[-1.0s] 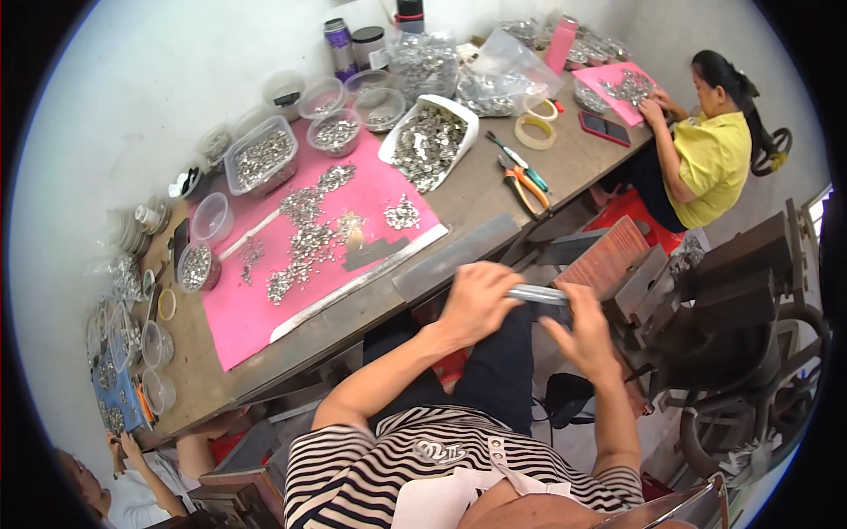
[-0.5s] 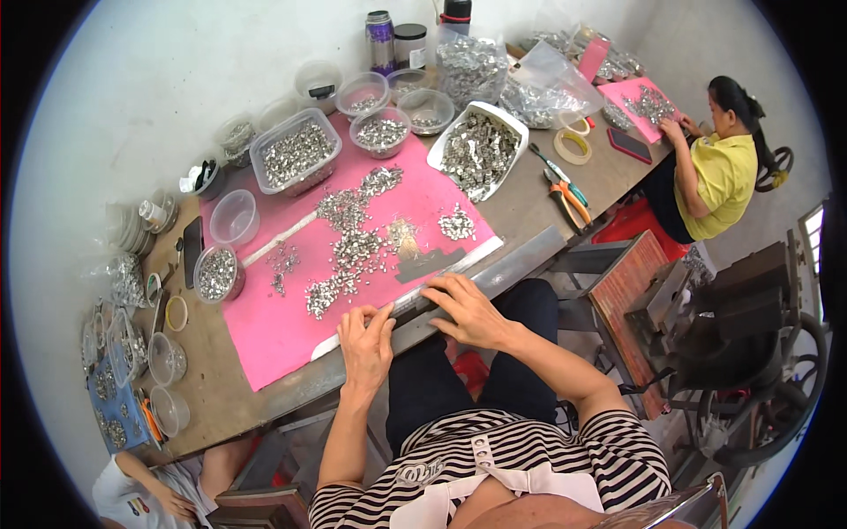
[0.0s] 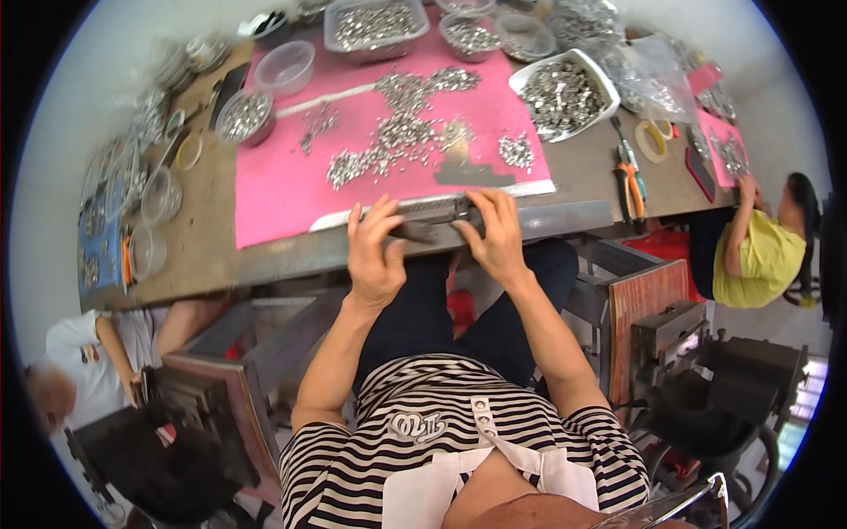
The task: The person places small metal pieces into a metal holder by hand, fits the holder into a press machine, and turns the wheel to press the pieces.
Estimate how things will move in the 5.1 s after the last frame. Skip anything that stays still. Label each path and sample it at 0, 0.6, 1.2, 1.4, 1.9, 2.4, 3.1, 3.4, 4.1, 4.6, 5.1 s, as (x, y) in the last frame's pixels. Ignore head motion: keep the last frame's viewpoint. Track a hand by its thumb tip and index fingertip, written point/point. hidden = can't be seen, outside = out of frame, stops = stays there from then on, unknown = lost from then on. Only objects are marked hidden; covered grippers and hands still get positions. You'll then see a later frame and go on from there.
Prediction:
long metal holder: (413, 212) (393, 222) (410, 211) (411, 216) (390, 216) stops
left hand: (397, 234)/(395, 213) (403, 238)/(386, 207) (402, 235)/(382, 203) (400, 239)/(379, 209) (485, 153)/(489, 147) (497, 152)/(498, 147) (426, 188)/(428, 187) (425, 190)/(427, 186) (415, 192)/(413, 188) (435, 212)/(435, 207) (440, 213)/(439, 205)
right hand: (459, 224)/(471, 192) (466, 214)/(468, 194) (594, 100)/(592, 100) (600, 116)/(598, 113) (527, 174)/(533, 171) (532, 178)/(533, 172) (488, 197)/(490, 191) (459, 214)/(458, 205) (504, 158)/(506, 153) (454, 209)/(457, 204) (505, 174)/(506, 167)

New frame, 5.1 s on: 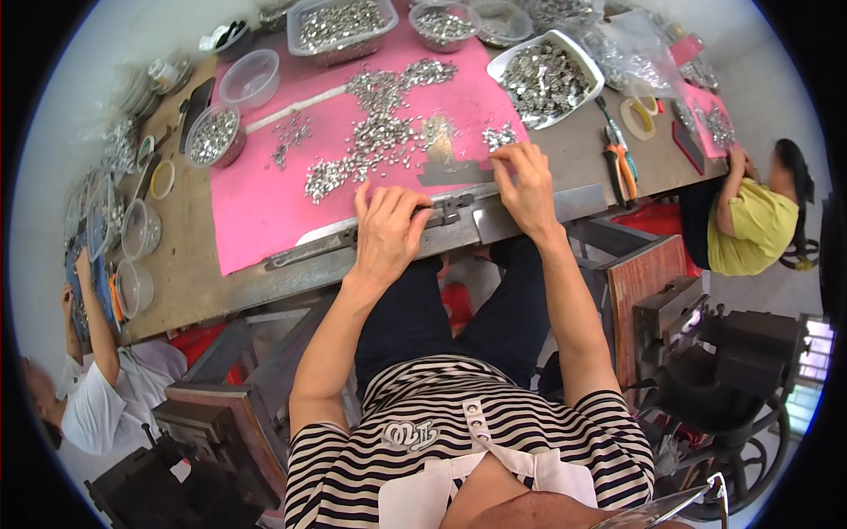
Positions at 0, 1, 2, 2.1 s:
left hand: (428, 213)/(426, 204) (403, 210)/(401, 204) (397, 209)/(394, 191) (383, 206)/(375, 183)
right hand: (493, 165)/(494, 158) (430, 212)/(431, 207) (456, 198)/(455, 192) (457, 199)/(455, 192)

